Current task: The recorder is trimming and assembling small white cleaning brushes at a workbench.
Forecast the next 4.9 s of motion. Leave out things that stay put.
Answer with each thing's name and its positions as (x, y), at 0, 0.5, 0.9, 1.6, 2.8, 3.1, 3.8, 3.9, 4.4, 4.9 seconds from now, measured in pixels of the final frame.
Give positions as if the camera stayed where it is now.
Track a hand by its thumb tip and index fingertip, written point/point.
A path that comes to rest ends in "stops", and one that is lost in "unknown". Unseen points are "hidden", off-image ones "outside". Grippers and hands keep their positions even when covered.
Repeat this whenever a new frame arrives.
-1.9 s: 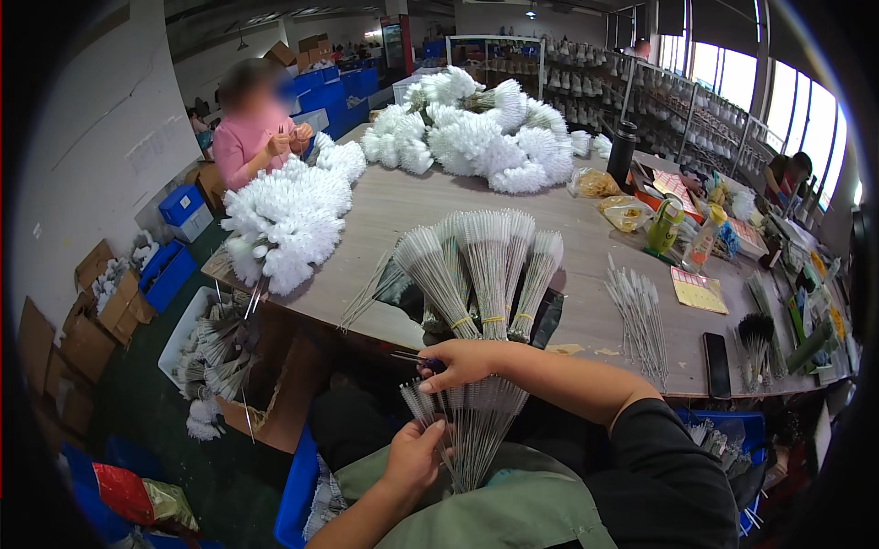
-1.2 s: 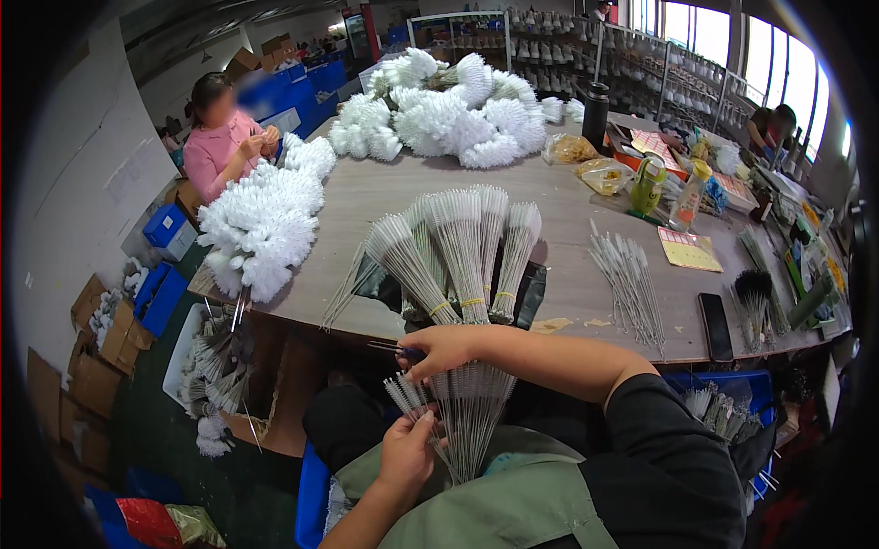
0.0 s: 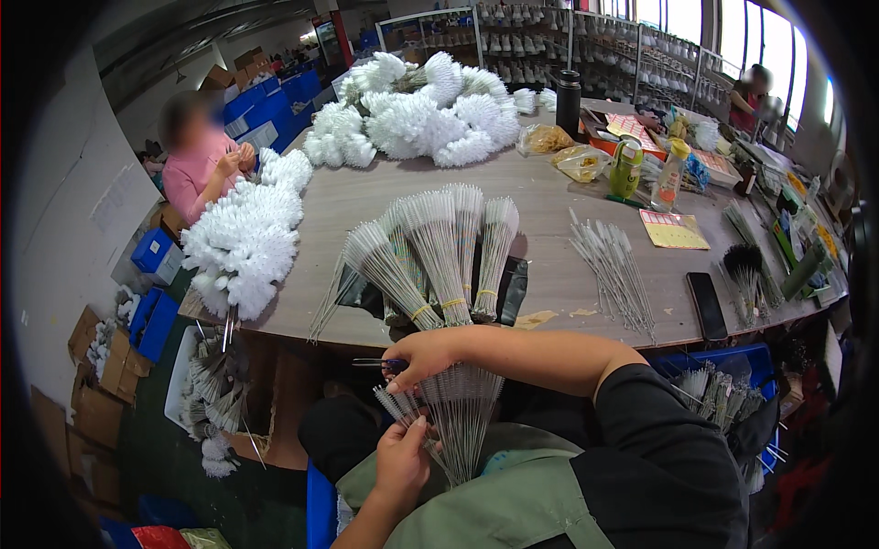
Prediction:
banded bundle of thin white brushes: (457, 409) (457, 410) (453, 415) (455, 417) (450, 414) (451, 416) (456, 415) (455, 415) (445, 414) (312, 419)
small dark thread snips: (386, 364) (386, 360) (392, 361) (391, 362) (396, 352) (396, 354) (391, 354) (391, 354) (374, 364) (400, 257)
left hand: (419, 420)/(422, 413) (421, 423)/(418, 418) (420, 426)/(417, 420) (423, 424)/(420, 420) (425, 422)/(419, 423) (425, 424)/(418, 425) (420, 427)/(421, 426) (421, 428)/(421, 427) (430, 429)/(470, 406) (351, 433)/(346, 413)
right hand: (390, 392)/(395, 382) (391, 392)/(398, 383) (393, 393)/(404, 377) (396, 392)/(400, 383) (400, 385)/(393, 378) (400, 384)/(392, 380) (397, 376)/(397, 376) (395, 377)/(397, 378) (375, 385)/(382, 388) (377, 250)/(377, 263)

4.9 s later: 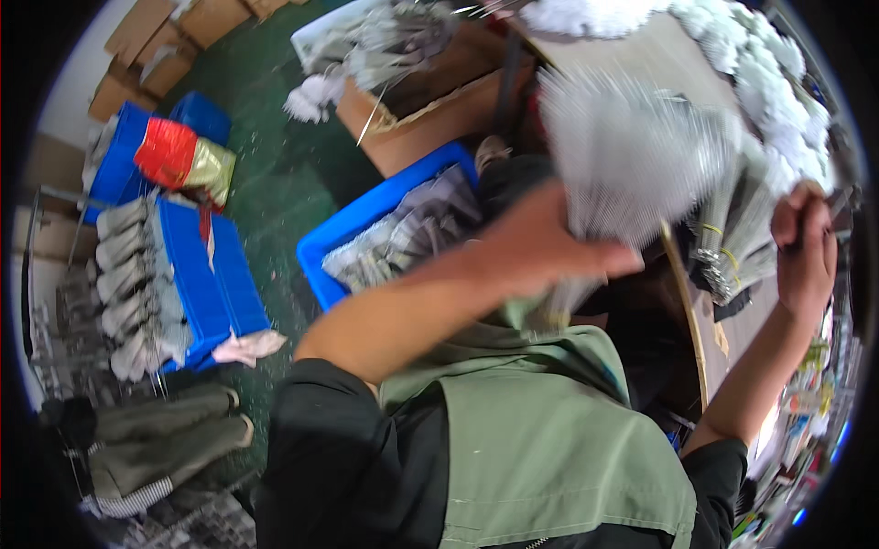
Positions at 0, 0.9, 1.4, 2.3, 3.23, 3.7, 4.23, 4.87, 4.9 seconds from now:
banded bundle of thin white brushes: (611, 199) (373, 269) (381, 251) hidden hidden hidden hidden hidden hidden
banded bundle of thin white brushes: (721, 206) (721, 206) (721, 206) (691, 183) (615, 271) (613, 267) (612, 268) (575, 239) (582, 238)
small dark thread snips: (801, 226) (745, 265) (762, 252) (682, 253) (650, 304) (648, 302) (646, 299) (779, 231) (773, 237)
left hand: (615, 258)/(616, 227) (387, 286)/(410, 252) (420, 274)/(422, 246) (642, 202)/(651, 174) (611, 330)/(624, 303) (607, 325)/(616, 301) (609, 324)/(618, 299) (578, 293)/(584, 270) (583, 291)/(588, 267)
right hand: (800, 199)/(776, 190) (739, 248)/(725, 257) (744, 235)/(752, 232) (665, 261)/(684, 199) (612, 321)/(643, 257) (612, 315)/(642, 254) (611, 312)/(639, 254) (767, 214)/(776, 202) (758, 217)/(765, 201)

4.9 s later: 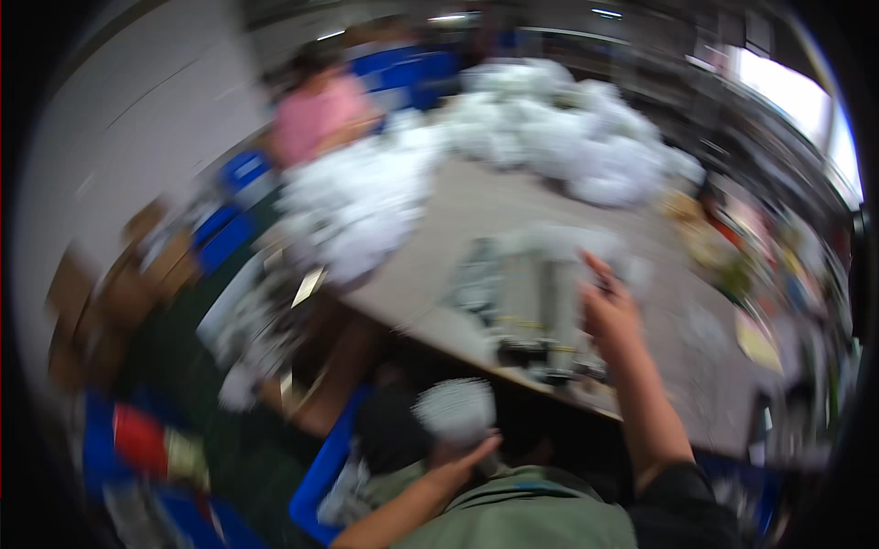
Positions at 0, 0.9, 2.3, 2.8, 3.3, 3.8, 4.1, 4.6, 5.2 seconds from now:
banded bundle of thin white brushes: (460, 417) (433, 429) (523, 386) (523, 383) hidden hidden hidden hidden hidden
small dark thread snips: (604, 281) (500, 388) (627, 344) (621, 365) (592, 367) (610, 310) (611, 281) (614, 282) (610, 308)
left hand: (486, 449)/(481, 430) (461, 450)/(452, 425) (537, 406)/(539, 390) (531, 399)/(532, 385) (503, 389)/(524, 394) (509, 375)/(530, 377) (507, 371)/(527, 370) (495, 382)/(514, 376) (476, 403)/(491, 394)
right hand: (575, 288)/(580, 261) (486, 398)/(474, 404) (604, 345)/(594, 338) (599, 363)/(594, 363) (583, 362)/(583, 361) (598, 310)/(609, 282) (599, 277)/(615, 249) (602, 281)/(618, 253) (597, 311)/(606, 287)

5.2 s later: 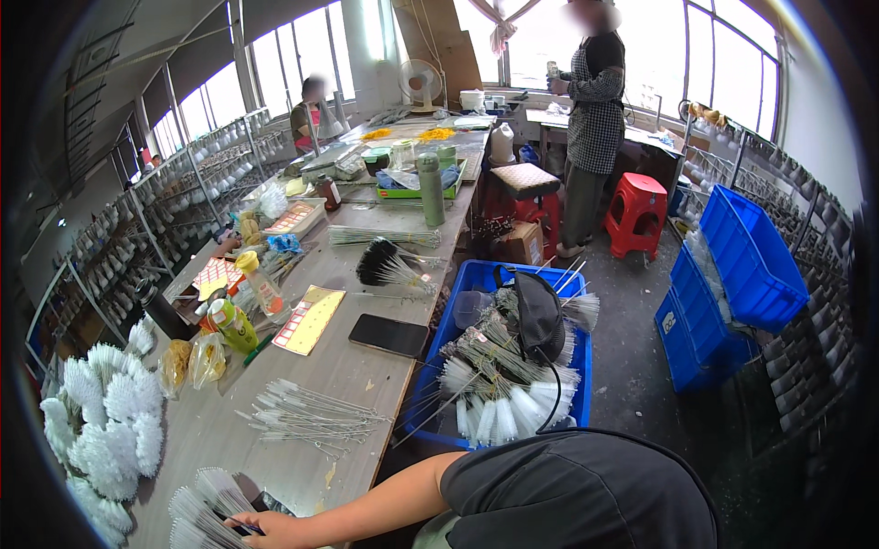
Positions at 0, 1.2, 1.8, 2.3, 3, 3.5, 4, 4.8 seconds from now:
small dark thread snips: (244, 527) hidden (281, 493) (197, 478) outside (319, 538) hidden hidden
right hand: (248, 544)/(226, 525) (279, 548)/(272, 548) (283, 511)/(279, 510) (199, 501)/(174, 462) outside outside (307, 547)/(305, 546) outside

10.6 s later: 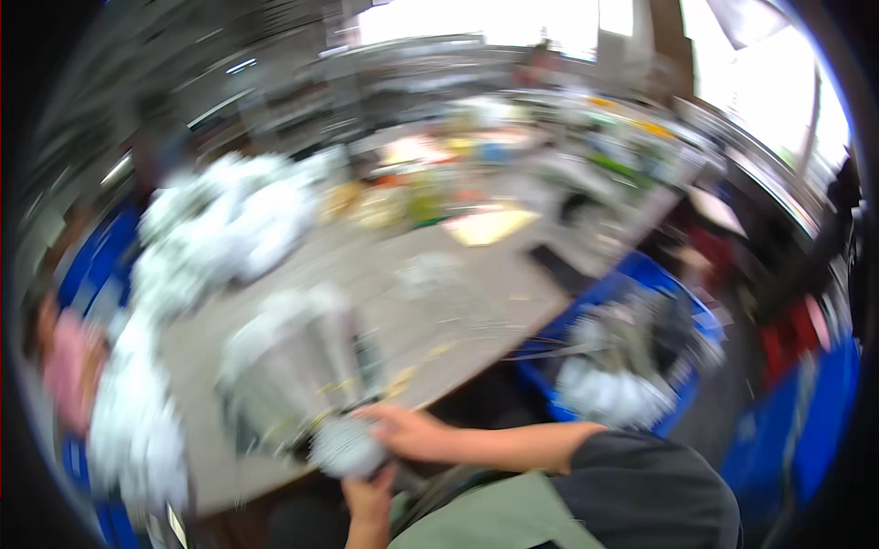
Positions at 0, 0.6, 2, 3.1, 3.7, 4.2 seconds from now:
banded bundle of thin white brushes: (350, 450) (360, 461) (371, 469) (371, 478) (387, 483) (387, 483)
small dark thread snips: hidden (380, 441) (392, 447) (394, 457) (407, 458) (404, 454)
left hand: (396, 466)/(373, 442) (407, 472)/(377, 448) (413, 477)/(381, 453) (383, 478)/(372, 455) stops
right hand: (373, 434)/(357, 414) (376, 493)/(347, 434) (392, 495)/(357, 441) (392, 500)/(354, 449) (412, 502)/(370, 454) (413, 500)/(375, 457)

